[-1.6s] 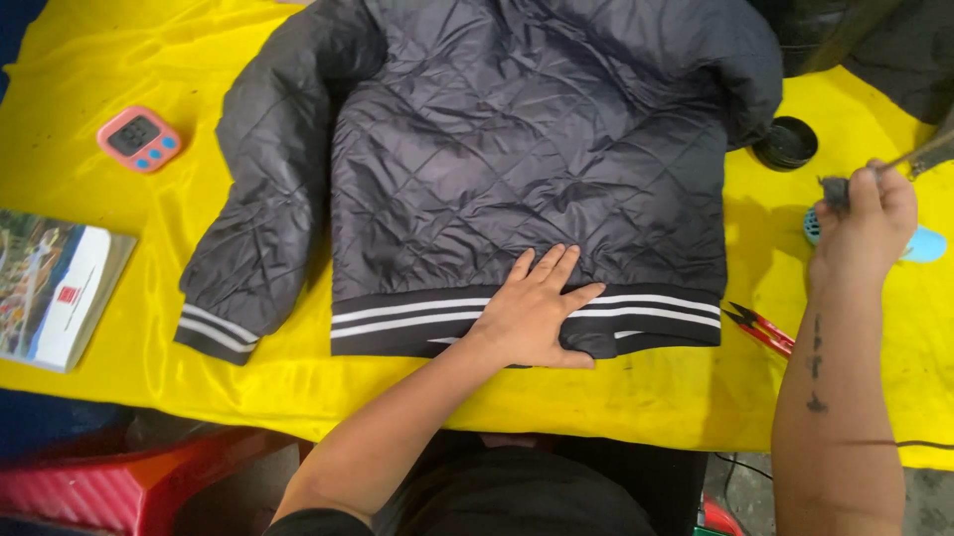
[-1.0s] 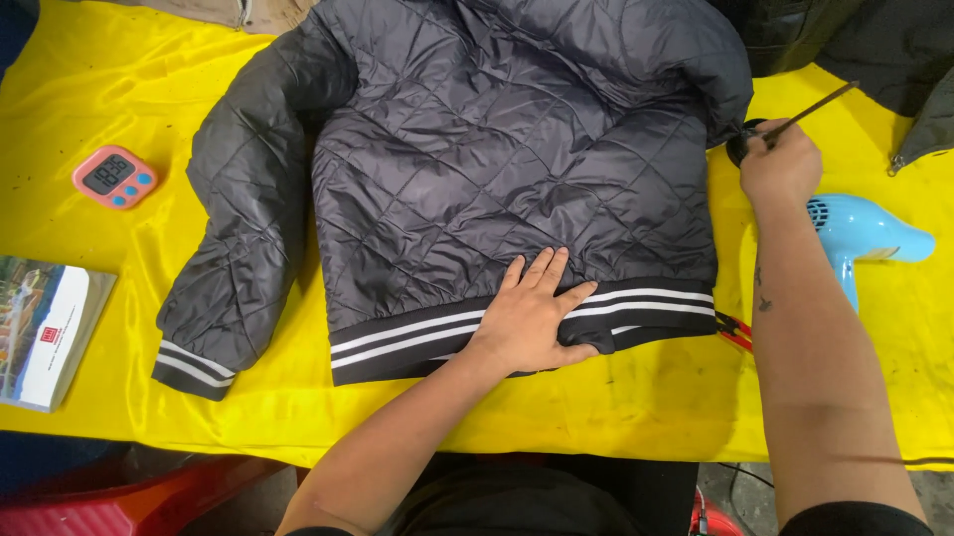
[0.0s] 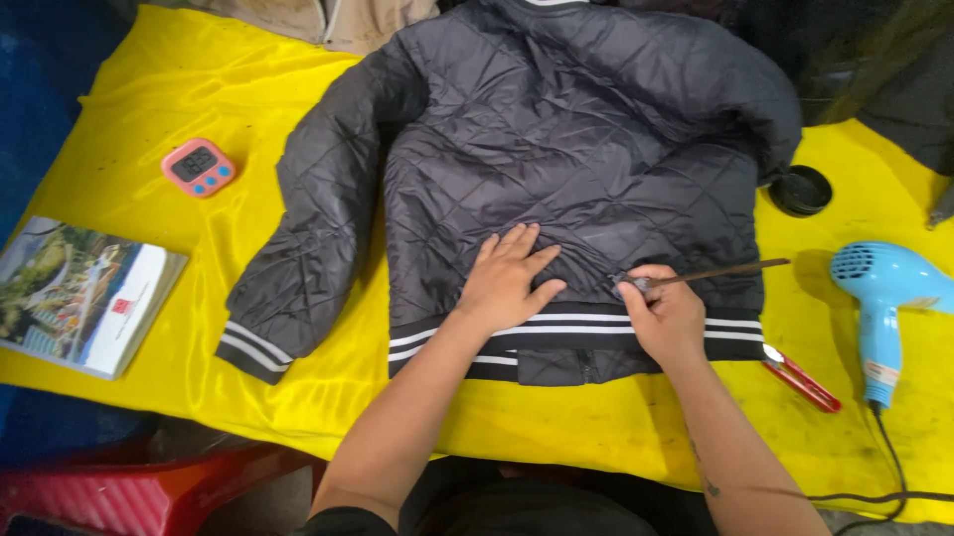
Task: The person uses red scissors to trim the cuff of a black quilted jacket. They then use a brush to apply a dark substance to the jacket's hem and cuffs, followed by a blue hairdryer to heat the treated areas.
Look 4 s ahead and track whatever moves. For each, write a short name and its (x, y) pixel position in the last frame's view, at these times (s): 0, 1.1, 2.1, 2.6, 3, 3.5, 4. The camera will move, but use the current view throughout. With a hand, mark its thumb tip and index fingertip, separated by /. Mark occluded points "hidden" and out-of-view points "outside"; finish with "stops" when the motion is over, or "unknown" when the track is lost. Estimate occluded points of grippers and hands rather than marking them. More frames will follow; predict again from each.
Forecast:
thin wooden brush with a gray cloth tip: (705, 274) (666, 290) (663, 273) (644, 275) (595, 300) (659, 265) (715, 277)
right hand: (628, 282)/(637, 271) (592, 307)/(600, 297) (604, 302)/(614, 291) (586, 311)/(599, 305) (547, 314)/(554, 304) (605, 298)/(616, 291) (646, 301)/(655, 294)

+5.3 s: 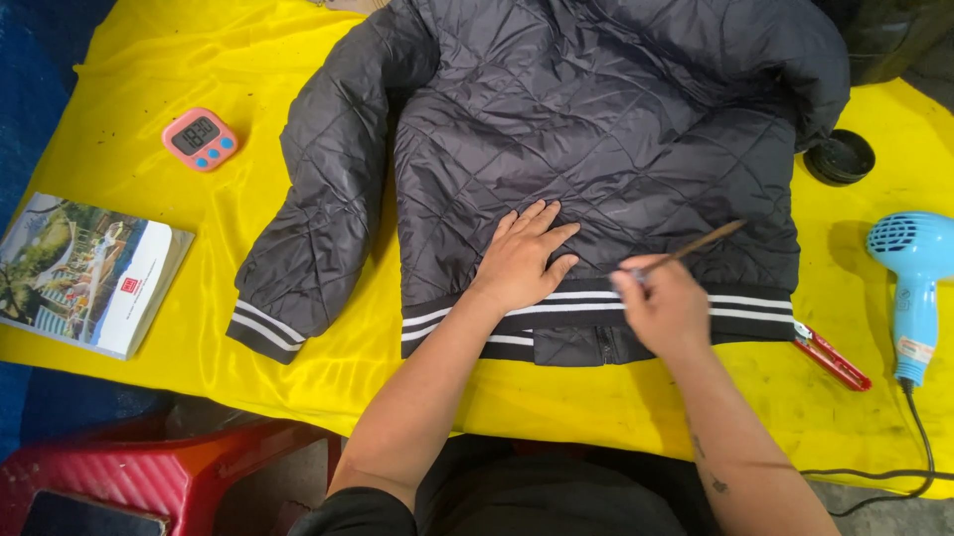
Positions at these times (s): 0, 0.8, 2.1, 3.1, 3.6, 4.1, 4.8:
thin wooden brush with a gray cloth tip: (684, 250) (755, 221) (786, 231) (746, 255) (702, 262) (654, 306) (663, 262)
right hand: (618, 278)/(627, 269) (663, 256)/(677, 251) (704, 252)/(713, 251) (668, 276)/(678, 273) (641, 288)/(651, 278) (625, 300)/(628, 294) (597, 298)/(600, 289)

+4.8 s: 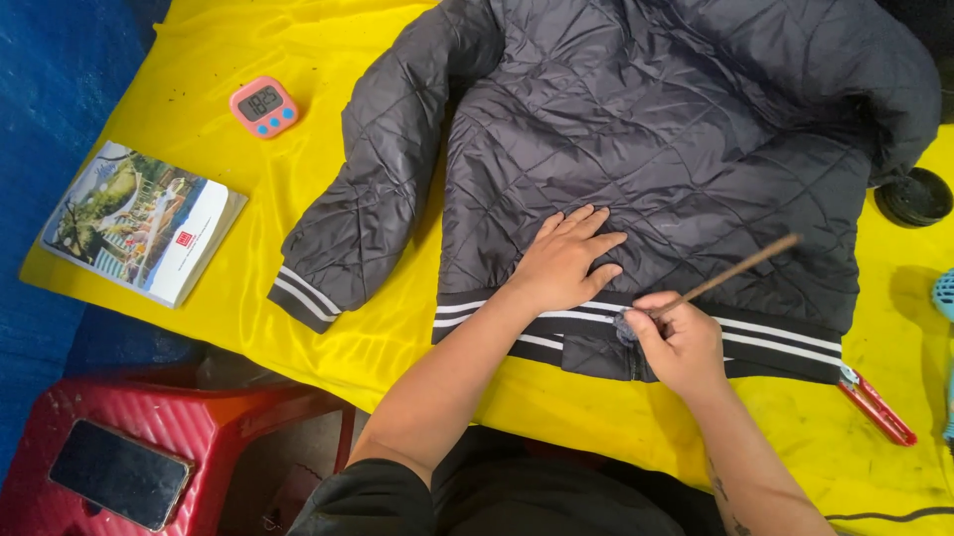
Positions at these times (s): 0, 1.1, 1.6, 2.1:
thin wooden brush with a gray cloth tip: (708, 284) (666, 260) (741, 267) (646, 282)
left hand: (618, 267)/(622, 236) (623, 296)/(626, 238) (613, 293)/(644, 241) (569, 291)/(558, 236)
right hand: (633, 312)/(637, 303) (607, 312)/(610, 309) (642, 283)/(640, 277) (598, 315)/(607, 314)

